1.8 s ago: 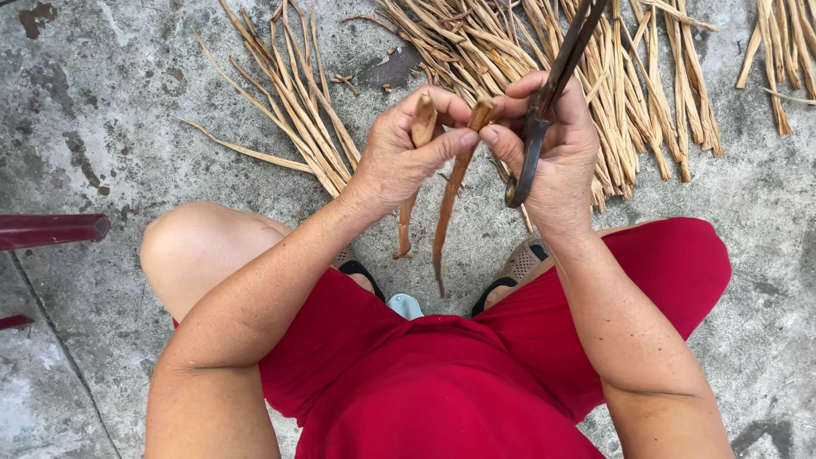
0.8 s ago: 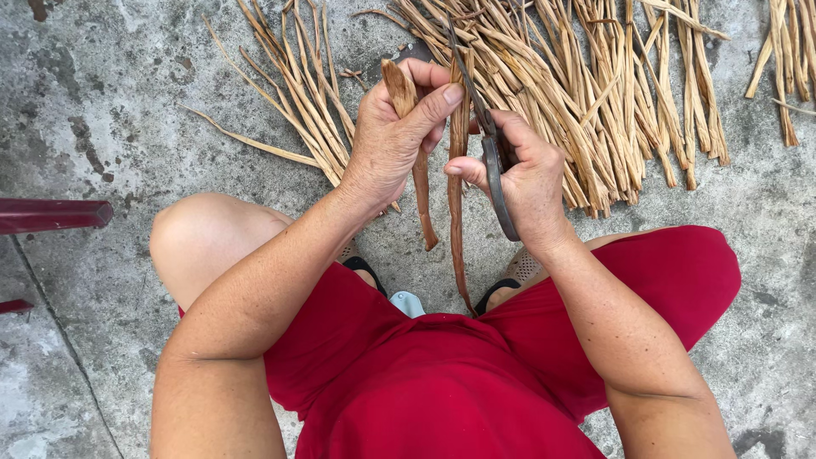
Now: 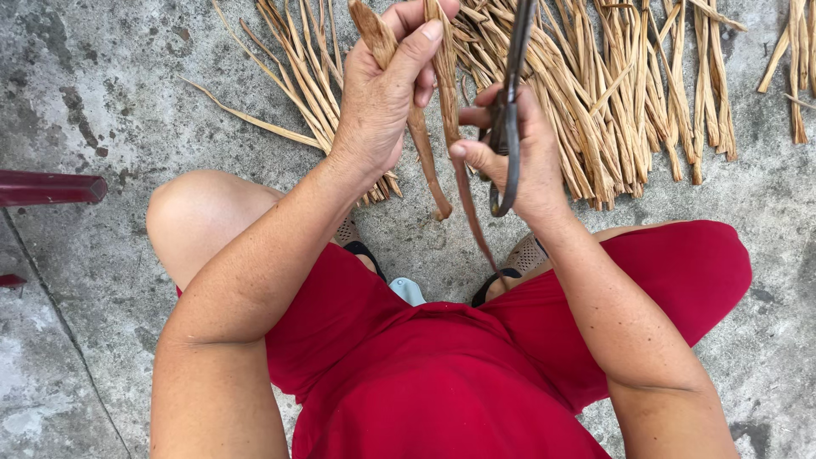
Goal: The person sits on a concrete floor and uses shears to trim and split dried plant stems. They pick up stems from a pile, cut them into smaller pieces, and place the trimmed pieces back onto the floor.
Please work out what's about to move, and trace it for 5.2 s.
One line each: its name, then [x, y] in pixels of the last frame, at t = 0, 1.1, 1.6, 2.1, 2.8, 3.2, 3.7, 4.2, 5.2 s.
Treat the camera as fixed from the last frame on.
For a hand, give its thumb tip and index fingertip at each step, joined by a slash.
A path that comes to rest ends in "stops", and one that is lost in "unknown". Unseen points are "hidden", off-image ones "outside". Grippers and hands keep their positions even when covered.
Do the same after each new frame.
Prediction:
dark metal shears: [509, 102] [497, 111] [500, 108] [683, 86] [784, 196] outside outside [739, 132] [641, 103]
long dried plant stem: [453, 140] hidden [400, 133] hidden hidden hidden hidden hidden hidden
dried plant stem: [416, 121] [427, 86] [451, 100] [394, 51] hidden hidden hidden hidden hidden
wide dried plant stem: hidden hidden hidden hidden hidden hidden [504, 150] [569, 68] [501, 144]
right hand: [453, 144]/[483, 104] [460, 139]/[473, 117] [461, 133]/[473, 112] [627, 88]/[642, 78] [766, 185]/[773, 174] [792, 230]/[792, 222] [767, 211]/[771, 208] [653, 136]/[714, 100] [547, 128]/[592, 83]

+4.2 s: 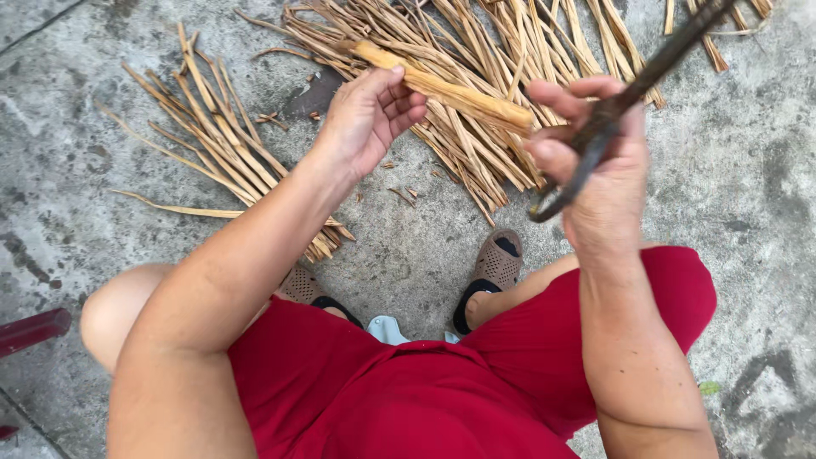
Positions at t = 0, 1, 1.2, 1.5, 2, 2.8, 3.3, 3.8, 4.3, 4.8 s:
dark metal shears: [609, 117] [499, 124] [482, 133] [475, 138] [470, 144] [474, 132] [489, 104] [486, 118] [475, 123] [466, 133]
wide dried plant stem: [446, 92] [393, 192] [394, 197] [390, 197] [392, 202] [390, 201] [399, 205] [403, 209] [402, 211] [411, 212]
left hand: [398, 69]/[404, 81] [391, 163]/[396, 143] [388, 170]/[392, 150] [385, 172]/[393, 155] [394, 173]/[380, 159] [394, 177]/[384, 170] [411, 187]/[389, 169] [407, 186]/[406, 161] [392, 170]/[393, 151] [409, 190]/[403, 164]
right hand: [534, 141]/[579, 93] [426, 168]/[451, 116] [416, 179]/[443, 123] [412, 185]/[439, 126] [404, 179]/[437, 135] [408, 164]/[439, 132] [429, 141]/[452, 103] [416, 151]/[446, 120] [412, 169]/[435, 122] [402, 177]/[433, 126]

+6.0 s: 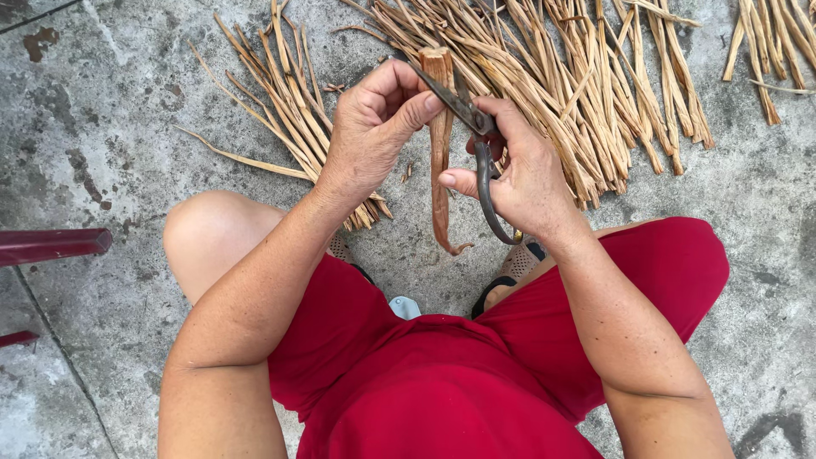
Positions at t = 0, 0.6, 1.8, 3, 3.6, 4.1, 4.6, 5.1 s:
dark metal shears: [479, 128] [471, 132] [453, 177] [502, 139] [462, 152] [392, 189] [495, 119] [608, 109]
wide dried plant stem: [440, 156] [429, 172] [400, 148] [436, 113] [381, 103] [356, 162] [449, 166] [306, 141]
left hand: [434, 99]/[432, 96] [432, 98]/[429, 101] [360, 35]/[395, 40] [418, 124]/[434, 107] [365, 82]/[382, 79] [271, 47]/[289, 53] [448, 201]/[449, 192] [316, 133]/[308, 136]
right hand: [436, 183]/[474, 103] [434, 178]/[464, 139] [424, 213]/[429, 192] [470, 167]/[481, 143] [419, 195]/[433, 159] [374, 220]/[380, 196] [462, 110]/[474, 102] [575, 97]/[579, 88]

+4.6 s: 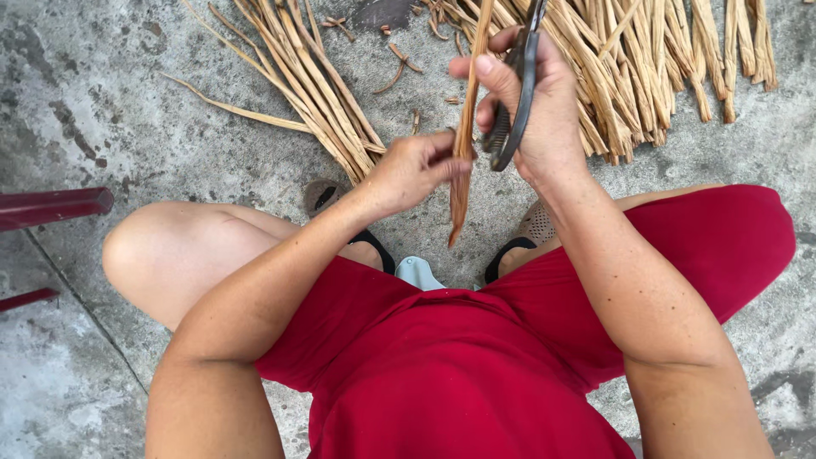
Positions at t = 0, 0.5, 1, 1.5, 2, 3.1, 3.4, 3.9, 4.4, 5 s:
dark metal shears: [524, 64] [668, 51] outside outside outside [523, 104] [563, 86] [682, 26] [643, 51] [616, 66]
wide dried plant stem: [467, 121] [306, 87] hidden hidden hidden hidden hidden hidden hidden hidden
thick dried plant stem: hidden hidden hidden hidden [484, 98] [476, 73] [505, 86] [499, 86] [501, 137] [496, 140]
dried plant stem: hidden hidden hidden hidden [475, 87] [459, 72] [490, 88] [476, 82] [462, 87] [443, 107]
left hand: [464, 160]/[465, 149] [316, 78]/[307, 81] [430, 97]/[425, 85] [547, 92]/[519, 89] [491, 91]/[491, 90] [456, 28]/[453, 5] [451, 105]/[466, 3] [499, 99]/[516, 57] [502, 108]/[508, 72] [496, 117]/[503, 87]
right hand: [485, 54]/[500, 42] [628, 37]/[633, 23] [812, 108]/[804, 99] outside [796, 130]/[791, 120] [484, 129]/[504, 97] [512, 112]/[528, 83] [595, 50]/[622, 14] [544, 83]/[602, 38] [526, 100]/[579, 50]

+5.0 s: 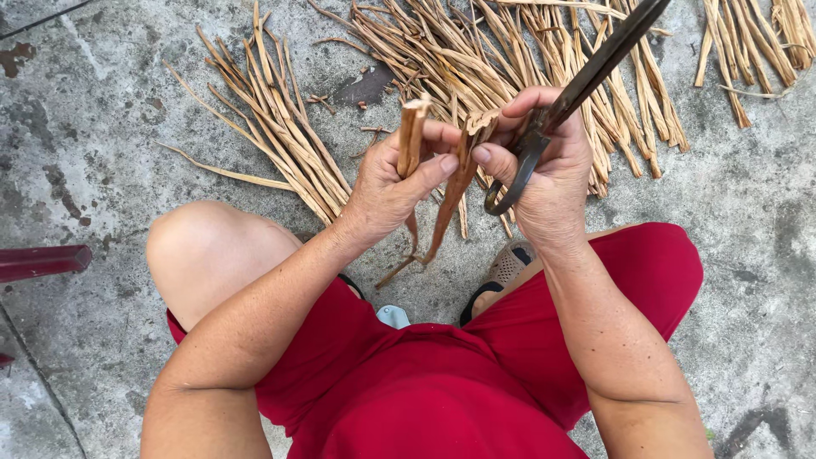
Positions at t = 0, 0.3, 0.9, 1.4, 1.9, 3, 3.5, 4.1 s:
dark metal shears: [542, 125] [537, 126] [466, 141] [464, 149] [463, 146] [519, 122] [556, 102] [555, 112]
thick dried plant stem: [455, 185] [444, 190] [437, 172] [426, 179] [417, 188] [426, 215] [426, 228] [397, 164]
dried plant stem: [409, 159] [404, 154] [380, 149] [373, 143] [376, 149] [426, 148] [456, 168] [469, 181]
left hand: [454, 166]/[458, 144] [448, 151]/[451, 133] [419, 123]/[417, 111] [411, 119]/[412, 105] [415, 127]/[419, 117] [451, 155]/[449, 145] [454, 199]/[457, 147] [436, 167]/[420, 163]
right hand: [476, 152]/[513, 113] [470, 151]/[506, 104] [424, 199]/[462, 116] [421, 191]/[453, 137] [417, 191]/[452, 139] [454, 143]/[482, 109] [479, 148]/[504, 104] [475, 162]/[504, 116]

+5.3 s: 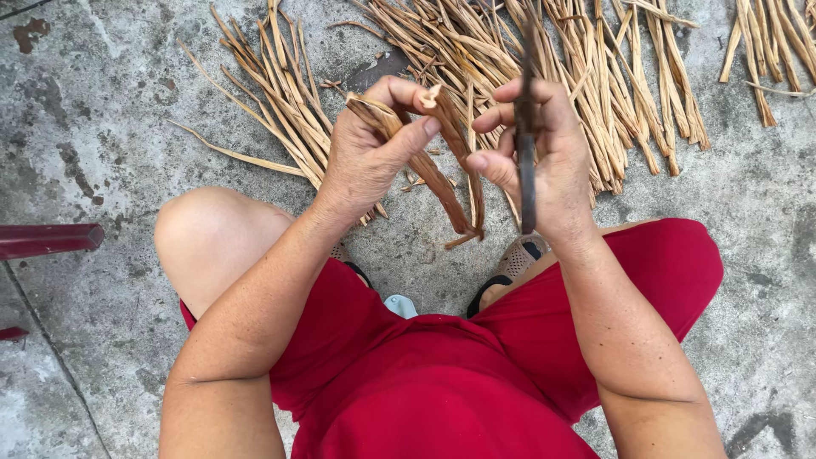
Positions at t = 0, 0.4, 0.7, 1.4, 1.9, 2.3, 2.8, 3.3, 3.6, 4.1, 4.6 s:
dark metal shears: [525, 134] [482, 139] [474, 140] [491, 127] [531, 101] [443, 214] [460, 235] [575, 115] [574, 108] [510, 121] [488, 117]
thick dried plant stem: [423, 166] [417, 166] [415, 166] [403, 153] [469, 126] [403, 124] [341, 28] [433, 98] [427, 101] [439, 132] [382, 74]
dried plant stem: [459, 147] [454, 150] [450, 153] [422, 142] [487, 125] [383, 125] [332, 104] [373, 98] [373, 103] [406, 123] [356, 98]
left hand: [436, 125]/[432, 113] [424, 116]/[422, 106] [427, 117]/[423, 110] [406, 96]/[403, 93] [477, 215]/[478, 181] [375, 32]/[399, 43] [320, 3]/outside [387, 107]/[406, 100] [390, 108]/[406, 104] [420, 132]/[430, 129] [364, 69]/[395, 66]
right hand: [465, 159]/[501, 97] [439, 197]/[481, 113] [434, 194]/[475, 119] [462, 143]/[469, 143] [473, 144]/[488, 112] [420, 234]/[427, 205] [441, 262]/[439, 221] [545, 149]/[550, 111] [538, 135]/[548, 113] [475, 166]/[502, 107] [443, 174]/[464, 115]

